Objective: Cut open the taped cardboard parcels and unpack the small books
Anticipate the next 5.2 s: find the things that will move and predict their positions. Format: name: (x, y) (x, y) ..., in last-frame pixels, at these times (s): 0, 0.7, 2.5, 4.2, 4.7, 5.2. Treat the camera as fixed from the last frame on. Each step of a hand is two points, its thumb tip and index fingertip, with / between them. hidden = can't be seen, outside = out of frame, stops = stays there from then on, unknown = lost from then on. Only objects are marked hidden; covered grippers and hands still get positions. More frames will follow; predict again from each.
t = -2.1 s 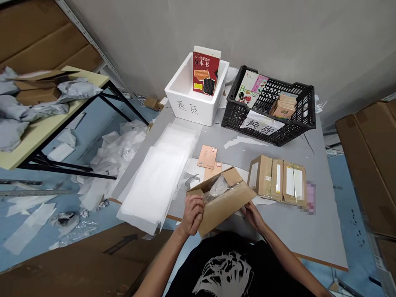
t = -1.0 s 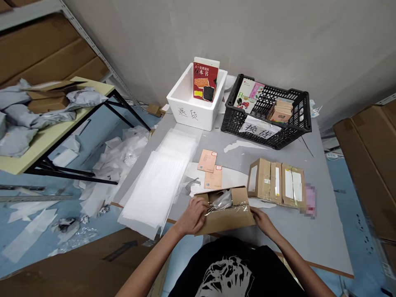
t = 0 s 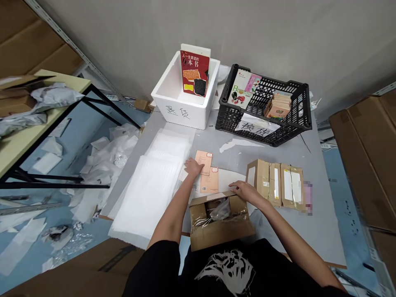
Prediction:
small peach book with colorful cover: (203, 163) (216, 161) (244, 159) (235, 139) (232, 148) (238, 146)
left hand: (204, 165)/(193, 160) (206, 159)/(207, 163) (233, 163)/(231, 167) (213, 148)/(215, 153) (207, 177)/(200, 171) (209, 170)/(209, 168)
right hand: (231, 189)/(228, 186) (224, 157)/(220, 156) (231, 150)/(225, 153) (228, 150)/(228, 153) (221, 168)/(222, 166) unknown

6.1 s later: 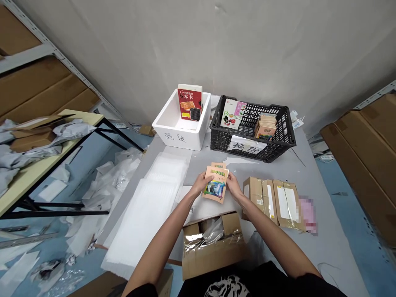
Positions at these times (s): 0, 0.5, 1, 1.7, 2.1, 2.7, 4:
open brown cardboard box: (213, 243) (213, 243) (213, 243) (213, 243) (214, 242) (213, 231) (216, 227)
small peach book with blue-green cover picture: (215, 184) (213, 173) (215, 169) (218, 171) stops
left hand: (216, 176)/(215, 174) (207, 161)/(210, 167) unknown
right hand: (220, 175)/(220, 172) (220, 171)/(219, 175) (218, 177)/(219, 179) (225, 182)/(224, 178) (223, 224)/(220, 225) (219, 222)/(218, 225) (212, 215)/(205, 213)

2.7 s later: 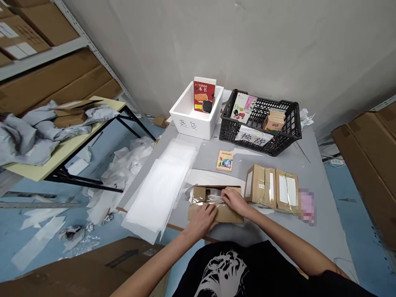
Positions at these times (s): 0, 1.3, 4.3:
open brown cardboard box: (216, 205) (219, 202) (210, 197)
white foam wrapping sheet: (215, 197) (215, 195) (165, 186)
left hand: (216, 217)/(219, 207) (209, 208)/(205, 197) (145, 213)/(132, 215)
right hand: (222, 196)/(221, 199) (216, 189)/(210, 188) (194, 157)/(192, 153)

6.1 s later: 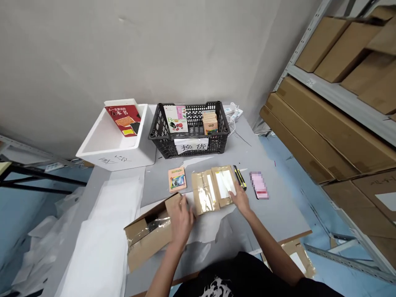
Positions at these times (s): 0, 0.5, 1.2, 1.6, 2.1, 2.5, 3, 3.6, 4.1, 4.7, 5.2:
open brown cardboard box: (153, 230) (160, 227) (160, 229) (160, 231) (159, 232) (158, 232) (158, 233) (157, 230) (153, 237) (139, 249) (143, 247)
black and yellow utility knife: (240, 177) (239, 173) (215, 196) (199, 205) (199, 212) (200, 221) (194, 228) (194, 223) (189, 221) (188, 220) (197, 212)
left hand: (190, 206)/(187, 196) (208, 198)/(202, 189) (177, 215)/(173, 215) (179, 214)/(180, 216) (178, 213)/(180, 216) (178, 213)/(179, 216) (177, 212)/(179, 215) (171, 223)/(175, 218) (150, 262)/(159, 246) (121, 250)/(133, 244) (133, 218)/(126, 237)
right hand: (231, 192)/(235, 182) (243, 183)/(244, 178) (222, 200)/(221, 195) (208, 205)/(200, 198) (209, 215)/(201, 206) (209, 226)/(202, 215) (206, 238)/(202, 225) (203, 231)/(201, 216) (198, 227)/(194, 214) (197, 226)/(194, 213) (205, 221)/(201, 209)

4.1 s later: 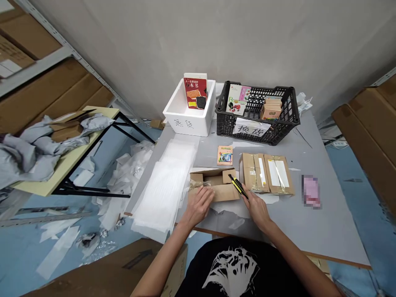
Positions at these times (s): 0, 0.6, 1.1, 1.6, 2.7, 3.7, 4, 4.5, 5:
open brown cardboard box: (213, 186) (213, 187) (226, 184) (217, 183) (212, 179) (210, 184) (211, 181) (207, 186) (207, 191)
black and yellow utility knife: (239, 187) (238, 187) (245, 184) (237, 186) (235, 179) (230, 181) (230, 180) (230, 179) (239, 168)
left hand: (208, 202)/(217, 194) (201, 181)/(206, 182) (222, 161)/(213, 173) (223, 174)/(226, 176) (212, 185)/(217, 175) (211, 182)/(210, 186) (212, 182)/(212, 181) (214, 207)/(219, 206) (194, 187)/(192, 182)
right hand: (243, 196)/(241, 185) (243, 195)/(241, 184) (250, 194)/(248, 184) (243, 195)/(241, 184) (239, 185)/(236, 177) (233, 186)/(232, 178) (233, 186)/(232, 178) (232, 185)/(231, 177) (235, 176)/(239, 179)

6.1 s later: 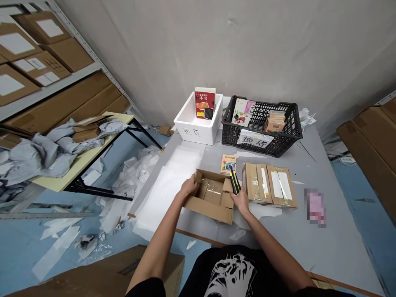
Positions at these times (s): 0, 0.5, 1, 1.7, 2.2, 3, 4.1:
open brown cardboard box: (210, 195) (213, 193) (213, 179) (219, 190) (219, 197) (222, 205) (220, 203)
black and yellow utility knife: (235, 180) (233, 174) (251, 177) (242, 196) (249, 203) (248, 216) (211, 188)
left hand: (196, 182)/(197, 175) (194, 182)/(195, 182) (190, 191)/(189, 178) (201, 198)/(197, 190) (202, 216)/(198, 210) unknown
right hand: (231, 191)/(236, 188) (235, 187)/(237, 182) (243, 178)/(243, 180) (239, 205)/(239, 198) (247, 215)/(243, 209) (248, 227)/(243, 214) (222, 197)/(210, 186)

